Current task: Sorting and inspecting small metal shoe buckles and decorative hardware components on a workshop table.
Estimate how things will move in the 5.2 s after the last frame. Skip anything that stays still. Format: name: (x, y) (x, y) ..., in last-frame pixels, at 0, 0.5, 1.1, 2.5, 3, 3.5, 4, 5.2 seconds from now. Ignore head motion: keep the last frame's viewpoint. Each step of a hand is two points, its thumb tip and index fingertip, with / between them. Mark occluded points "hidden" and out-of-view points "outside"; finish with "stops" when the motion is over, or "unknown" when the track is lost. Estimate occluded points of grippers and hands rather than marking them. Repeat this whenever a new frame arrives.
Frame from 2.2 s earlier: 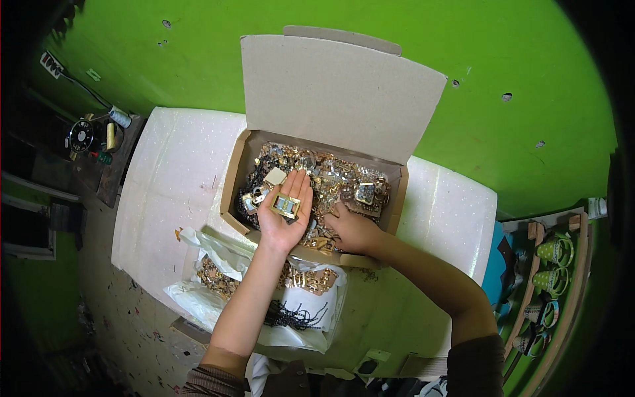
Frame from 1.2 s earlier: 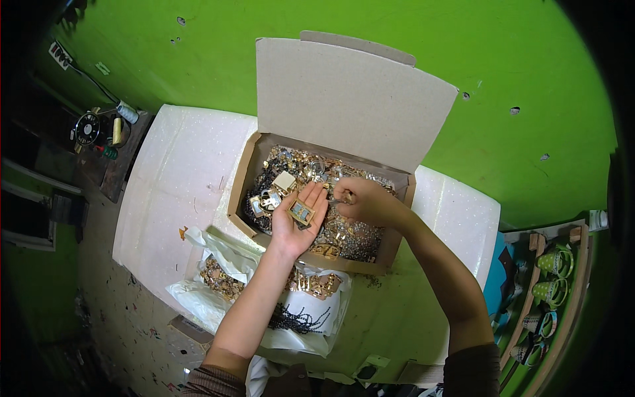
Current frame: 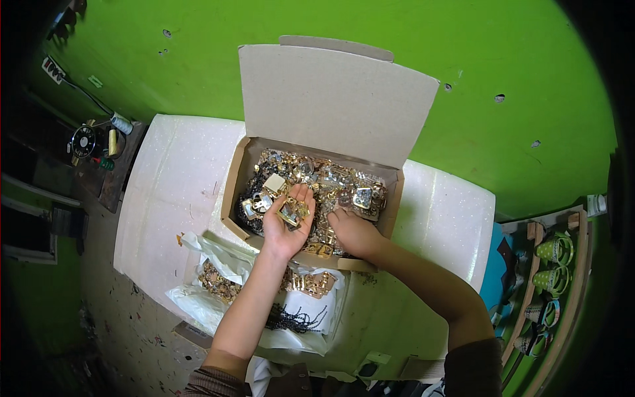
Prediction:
handful of gold buckles and ornaments: (293, 211) (292, 213) (291, 213) (268, 278) (220, 288) (204, 285) (214, 284) (219, 281)
left hand: (285, 195)/(298, 185) (285, 195)/(296, 185) (282, 196)/(296, 185) (258, 259)/(269, 250) (214, 271)/(222, 268) (202, 273)/(206, 274) (213, 271)/(215, 273) (217, 269)/(219, 269)
right hand: (342, 240)/(333, 220) (344, 244)/(341, 219) (346, 244)/(343, 232) (326, 293)/(310, 281) (227, 319)/(226, 309) (199, 309)/(202, 304) (220, 303)/(220, 300) (233, 309)/(232, 303)

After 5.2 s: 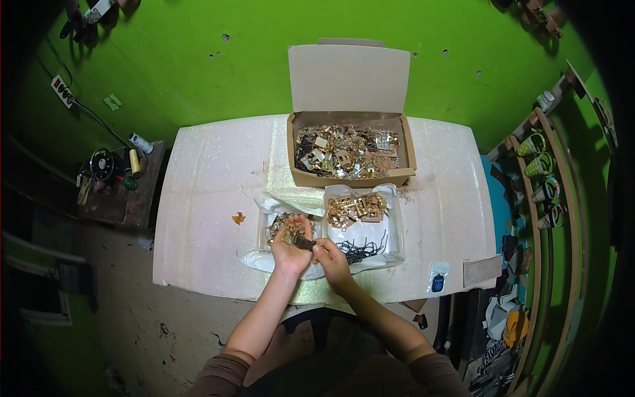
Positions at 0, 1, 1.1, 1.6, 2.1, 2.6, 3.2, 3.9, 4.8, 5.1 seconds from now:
handful of gold buckles and ornaments: (292, 235) (278, 240) (277, 241) (289, 242) (296, 243) (296, 241) (270, 233) (288, 237) (290, 233) (289, 231)
black square buckle: (305, 243) (350, 204) (349, 203) (349, 202) (348, 202) (347, 200) (305, 234) (308, 219) stops
left hand: (287, 226)/(291, 221) (274, 228)/(278, 220) (272, 229)/(277, 221) (281, 230)/(291, 219) (289, 232)/(301, 218) (289, 228)/(301, 216) (262, 223)/(273, 208) (279, 225)/(292, 212) (283, 228)/(296, 216) (281, 227)/(290, 218)
right hand: (315, 249)/(311, 246) (358, 208)/(356, 209) (359, 207)/(355, 210) (368, 228)/(364, 222) (354, 212)/(357, 206) (352, 205)/(359, 201) (312, 239)/(319, 227) (308, 242)/(310, 231) (300, 243)/(300, 237) (300, 241)/(302, 238)

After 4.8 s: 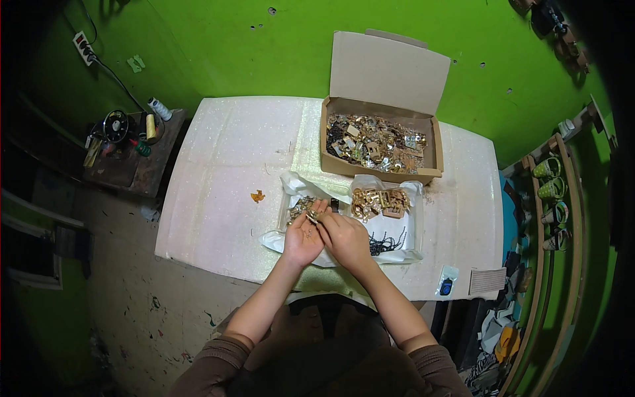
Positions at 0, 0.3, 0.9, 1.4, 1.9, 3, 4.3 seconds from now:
handful of gold buckles and ornaments: (313, 216) (312, 214) (309, 219) (313, 224) (311, 225) (315, 227) (313, 232)
beige and gold square ornament: hidden hidden (310, 225) (370, 206) (371, 196) stops
small shiny gold ornament: hidden hidden hidden hidden hidden (317, 220) (337, 213)
right hand: (323, 228)/(324, 221) (323, 226)/(326, 223) (322, 227)/(324, 225) (373, 212)/(367, 214) (381, 199)/(381, 201) (327, 232)/(327, 227) (343, 209)/(331, 210)

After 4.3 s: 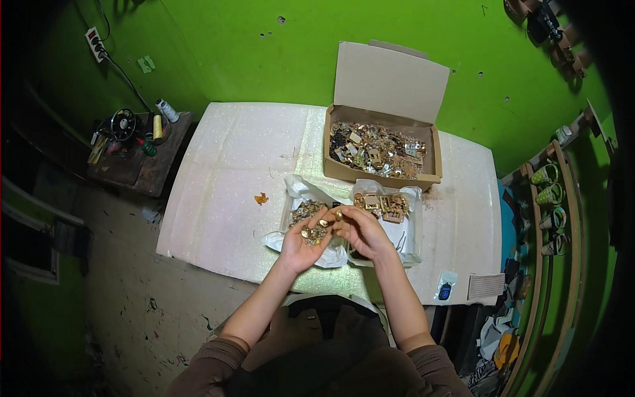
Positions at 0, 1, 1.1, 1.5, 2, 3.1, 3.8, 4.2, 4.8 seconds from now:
handful of gold buckles and ornaments: (315, 233) (300, 227) (303, 229) (301, 230) (304, 231) (306, 230) (300, 228) (302, 224) (317, 221)
left hand: (309, 219)/(324, 211) (293, 214)/(307, 203) (298, 215)/(313, 205) (297, 215)/(314, 205) (299, 216)/(316, 207) (300, 215)/(319, 207) (294, 213)/(311, 208) (295, 212)/(310, 210) (316, 200)/(323, 207)
right hand: (345, 211)/(333, 212) (334, 213)/(328, 202) (326, 221)/(324, 208) (327, 222)/(327, 219) (322, 223)/(322, 215) (311, 235)/(313, 222) (336, 216)/(329, 210) (342, 218)/(332, 213) (333, 213)/(323, 212)

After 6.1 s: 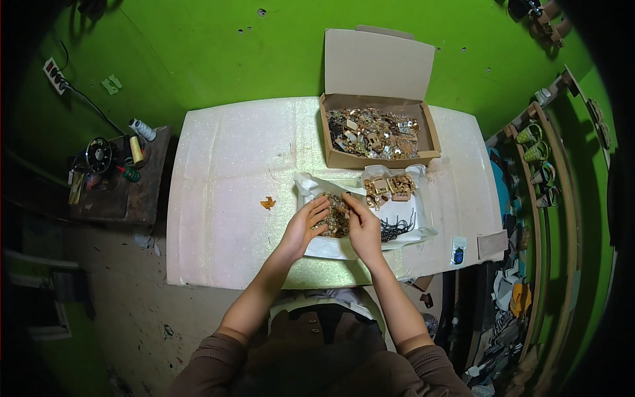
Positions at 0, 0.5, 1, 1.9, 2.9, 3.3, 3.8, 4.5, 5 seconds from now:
square rhinestone ornament: (407, 126) (407, 126) (407, 126) (407, 126) hidden hidden (384, 144) (373, 149) (373, 151)
left hand: (310, 201)/(324, 198) (322, 206)/(331, 199) (326, 207)/(336, 203) (392, 170)/(398, 170) (369, 137)/(376, 131) (368, 138)/(375, 131) (367, 136)/(380, 130) (361, 141)/(371, 133) (362, 142)/(370, 134)
right hand: (352, 216)/(344, 199) (347, 221)/(345, 208) (361, 210)/(364, 193) (433, 193)/(426, 190) (402, 131)/(397, 130) (404, 122)/(400, 117) (393, 133)/(387, 127) (389, 124)/(386, 118) (390, 129)/(388, 121)

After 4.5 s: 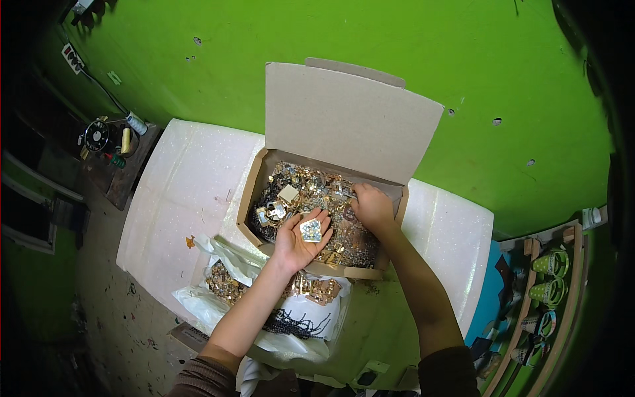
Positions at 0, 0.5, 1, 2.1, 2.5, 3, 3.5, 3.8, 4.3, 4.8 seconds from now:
square rhinestone ornament: (311, 230) (310, 231) (309, 232) (292, 215) (292, 217) (294, 219) (297, 222) (298, 222) (289, 218) (290, 218)
beige rectangular frame buckle: hidden hidden (351, 201) (290, 214) (292, 216) (294, 218) (297, 220) (298, 220) (287, 214) (289, 216)
left hand: (300, 215)/(318, 208) (300, 216)/(318, 209) (299, 216)/(317, 209) (285, 200)/(299, 194) (285, 203)/(301, 197) (287, 203)/(304, 199) (291, 207)/(305, 202) (293, 207)/(307, 202) (277, 203)/(294, 197) (279, 203)/(295, 197)
right hand: (355, 200)/(357, 191) (354, 206)/(357, 195) (367, 200)/(364, 192) (334, 251)/(338, 246) (348, 217)/(348, 209) (334, 261)/(336, 246) (327, 262)/(337, 250) (326, 259)/(337, 247) (324, 222)/(326, 208) (341, 262)/(345, 222)

